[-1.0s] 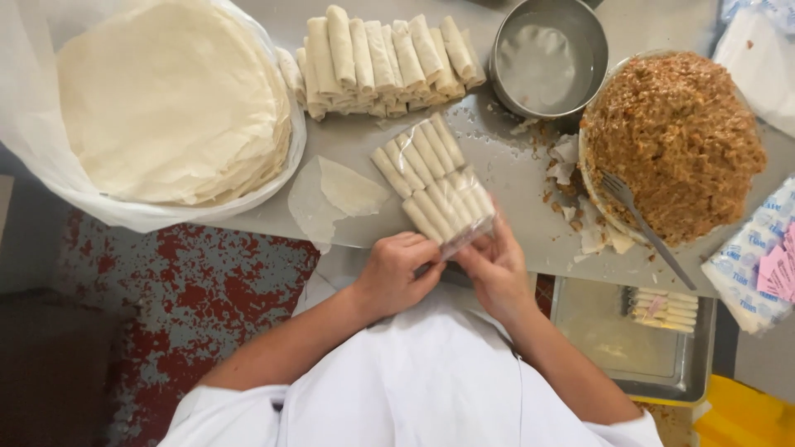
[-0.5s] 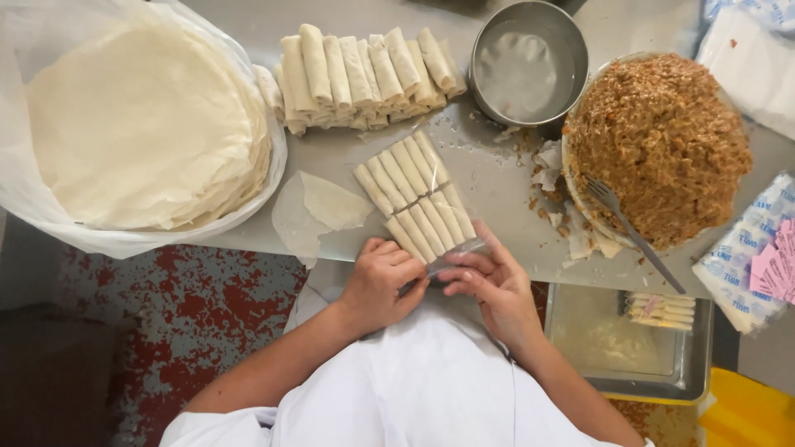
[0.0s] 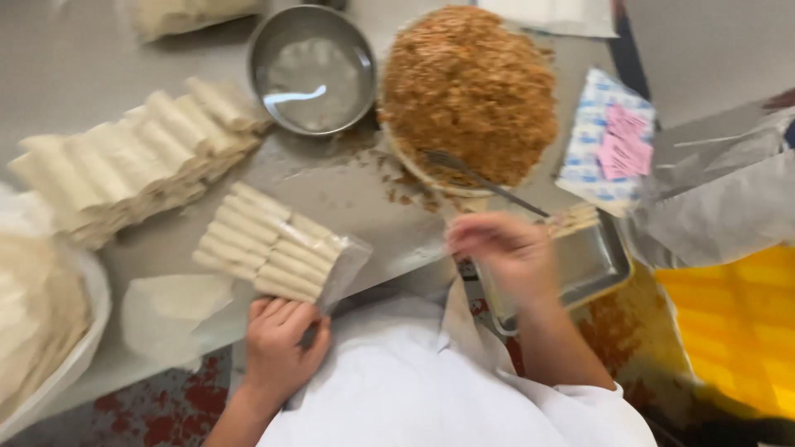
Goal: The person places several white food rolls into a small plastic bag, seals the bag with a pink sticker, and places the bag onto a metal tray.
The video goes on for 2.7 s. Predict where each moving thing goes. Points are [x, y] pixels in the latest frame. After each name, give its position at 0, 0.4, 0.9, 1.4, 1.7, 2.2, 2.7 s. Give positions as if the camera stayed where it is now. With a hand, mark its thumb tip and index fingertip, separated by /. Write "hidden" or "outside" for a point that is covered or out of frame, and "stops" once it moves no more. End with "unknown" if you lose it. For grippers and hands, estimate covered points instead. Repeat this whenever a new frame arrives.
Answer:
clear plastic bag of white rolls: [278, 247] [278, 247] [278, 247] [278, 247] [278, 247] [273, 243] [263, 256]
pink label sticker: hidden hidden [607, 158] [619, 169] [605, 183] [308, 261] [297, 273]
left hand: [324, 315]/[314, 330] [329, 311]/[318, 326] [328, 312]/[317, 327] [326, 314]/[316, 329] [326, 312]/[317, 328] [332, 316]/[316, 310] [283, 317]/[254, 273]
right hand: [471, 244]/[463, 228] [604, 152]/[618, 146] [607, 159]/[619, 148] [625, 157]/[631, 154] [607, 183]/[605, 181] [351, 291]/[320, 253] [344, 270]/[322, 267]

